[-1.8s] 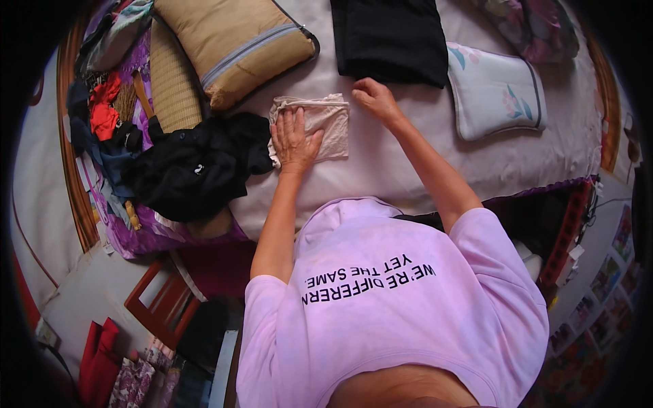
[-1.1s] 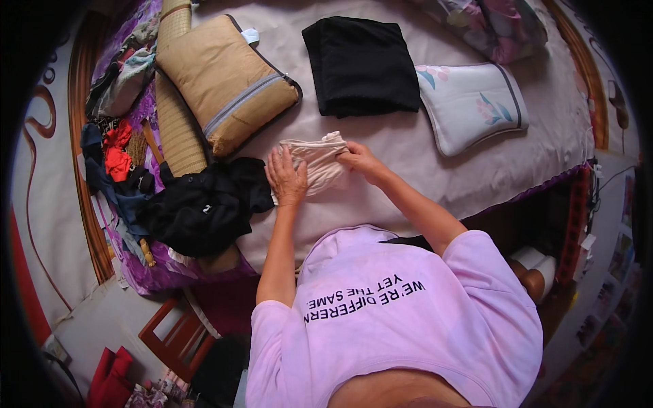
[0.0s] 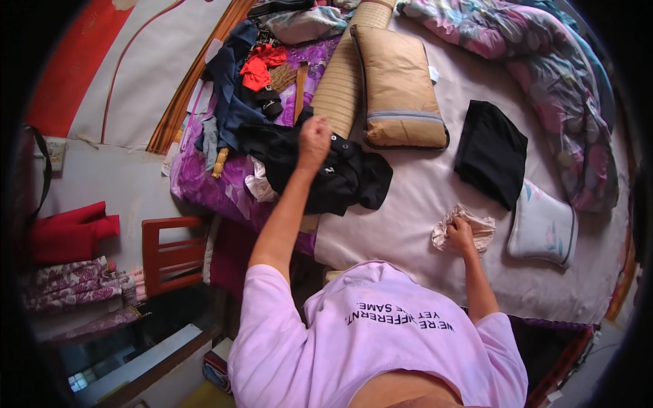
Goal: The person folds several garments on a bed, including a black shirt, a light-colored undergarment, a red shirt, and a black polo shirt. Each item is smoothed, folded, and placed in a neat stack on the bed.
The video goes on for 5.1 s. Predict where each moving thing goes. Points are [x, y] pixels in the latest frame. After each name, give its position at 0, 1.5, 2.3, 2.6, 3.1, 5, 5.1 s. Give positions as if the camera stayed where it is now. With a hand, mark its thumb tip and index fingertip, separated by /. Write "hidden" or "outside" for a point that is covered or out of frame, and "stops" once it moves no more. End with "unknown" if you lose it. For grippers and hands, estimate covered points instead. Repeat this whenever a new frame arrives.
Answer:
beige undergarment: [464, 230] [468, 237] [489, 231] stops
red shirt: [261, 65] [329, 69] [417, 222] [407, 212] [399, 194] [414, 219] [415, 219]
left hand: [332, 125]/[329, 116] [310, 60]/[318, 50] [423, 198]/[424, 176] [405, 180]/[397, 164] [350, 138]/[347, 133] [339, 252]/[345, 237] [341, 253]/[345, 238]
right hand: [450, 226]/[453, 226] [454, 227]/[456, 228] [441, 230]/[445, 222] [410, 253]/[419, 246] [449, 237]/[448, 230] [448, 273]/[446, 261] [447, 273]/[445, 261]

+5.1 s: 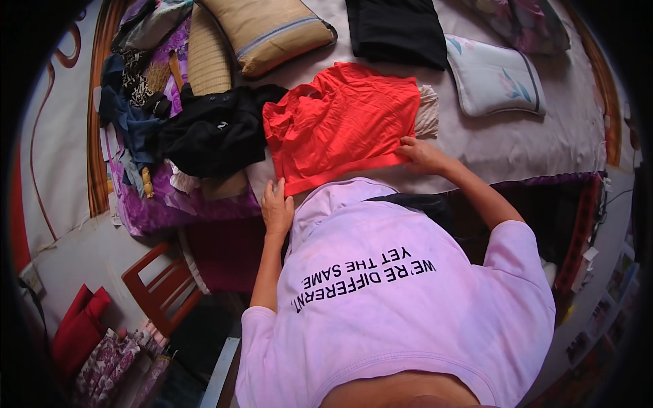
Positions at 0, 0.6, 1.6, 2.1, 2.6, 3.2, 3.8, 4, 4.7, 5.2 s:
left hand: [287, 196]/[282, 180] [295, 109]/[287, 111] [325, 91]/[331, 101] [350, 107]/[341, 99] [319, 89]/[318, 80] [303, 89]/[298, 84] [289, 125]/[285, 122] [254, 112]/[253, 114] [278, 151]/[268, 151] [267, 168]/[272, 169]
right hand: [407, 162]/[398, 150] [343, 75]/[345, 72] [342, 67]/[337, 65] [350, 67]/[344, 62] [353, 68]/[347, 57] [355, 66]/[351, 58] [410, 103]/[406, 97] [414, 119]/[413, 118] [408, 144]/[406, 145] [422, 144]/[422, 147]

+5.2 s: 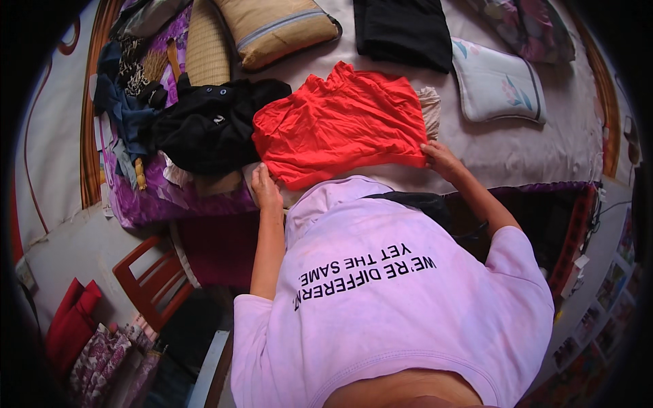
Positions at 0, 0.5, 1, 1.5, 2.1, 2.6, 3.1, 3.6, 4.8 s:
red shirt: [341, 125] [342, 125] [312, 41] [291, 2] [363, 90] [350, 116] [315, 114] [314, 115] [307, 121]
left hand: [262, 163]/[267, 165] [284, 164]/[280, 155] [185, 35]/[183, 31] outside [273, 105]/[257, 78] [287, 158]/[277, 148] [280, 154]/[285, 152] [315, 156]/[305, 141] [318, 175]/[318, 164]
right hand: [420, 146]/[421, 149] [422, 142]/[413, 132] outside outside [470, 98]/[459, 82] [420, 118]/[415, 97] [302, 159]/[296, 144] [342, 110]/[336, 102] [285, 73]/[285, 70]

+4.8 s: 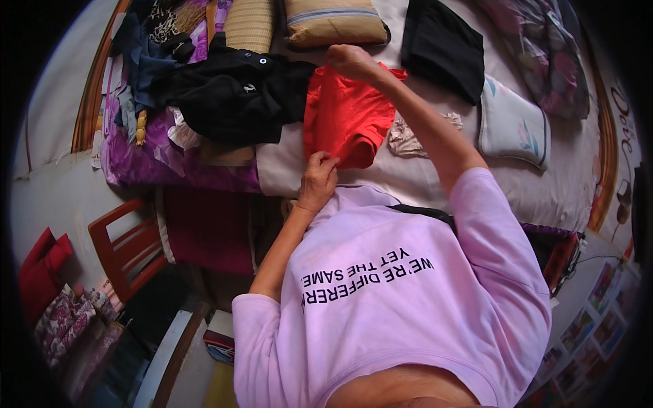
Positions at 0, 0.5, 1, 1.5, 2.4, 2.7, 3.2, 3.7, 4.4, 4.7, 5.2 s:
black polo shirt: [237, 94] [237, 94] [237, 94] [237, 94] [219, 99] [198, 105] [182, 141] [195, 143] [201, 142] [200, 146] [189, 151]
left hand: [334, 170]/[337, 160] [326, 142]/[328, 128] [330, 136]/[330, 117] [328, 147]/[326, 128] [216, 134]/[208, 132] [206, 143]/[202, 141] [174, 179]/[177, 167] [149, 190]/[150, 178] [187, 194]/[190, 180] [183, 201]/[184, 187] [205, 191]/[207, 178]
right hand: [329, 61]/[328, 58] [347, 138]/[342, 130] [372, 172]/[363, 164] [354, 135]/[347, 118] [277, 69]/[280, 49] [248, 75]/[248, 61] [197, 239]/[181, 239] [199, 247]/[189, 245] [190, 254]/[181, 251] [201, 255]/[191, 252] [191, 260]/[182, 257]

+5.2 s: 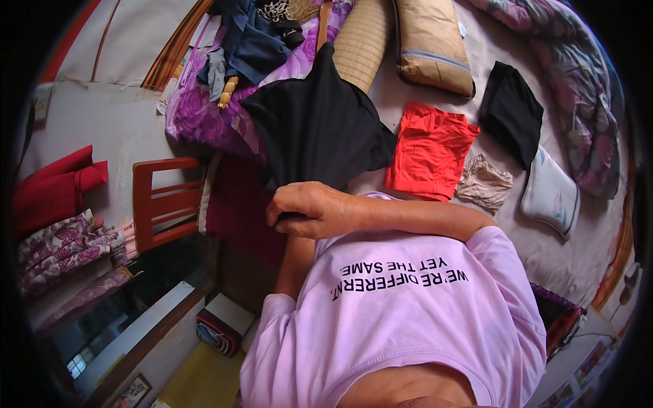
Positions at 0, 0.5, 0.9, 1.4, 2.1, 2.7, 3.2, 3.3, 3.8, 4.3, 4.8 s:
black polo shirt: [316, 131] [301, 166] [306, 143] [354, 102] [324, 60] [363, 12] [409, 20] [417, 27] [431, 50] [426, 55] [429, 50]
left hand: [293, 173]/[297, 162] [289, 88]/[293, 73] [292, 70]/[303, 51] [346, 72]/[355, 59] [284, 1]/outside outside [342, 0]/outside [353, 12]/[354, 8] [381, 19]/[393, 8] [389, 47]/[386, 45] outside
right hand: [283, 230]/[276, 224] [309, 316]/[301, 314] [323, 58]/[314, 48] [420, 35]/[418, 30] [358, 85]/[350, 71] [372, 17]/[368, 10] outside outside outside outside outside

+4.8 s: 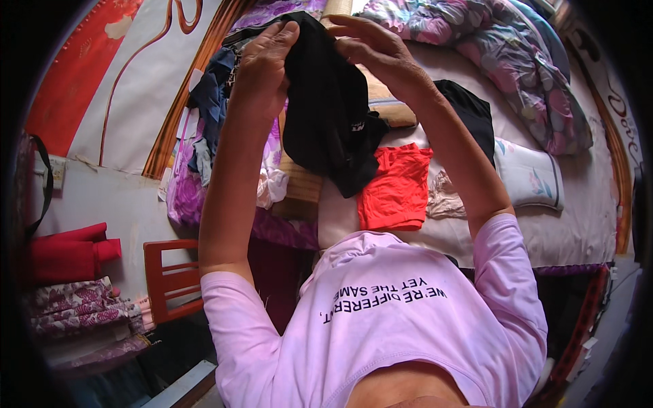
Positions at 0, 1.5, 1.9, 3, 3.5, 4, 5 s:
black polo shirt: [326, 107] [360, 112] [301, 70] [349, 79] [372, 64] [470, 53] [369, 159]
left hand: [285, 23]/[304, 20] [263, 105]/[272, 98] unknown
right hand: [342, 44]/[329, 17] [469, 31]/[469, 20] outside unknown

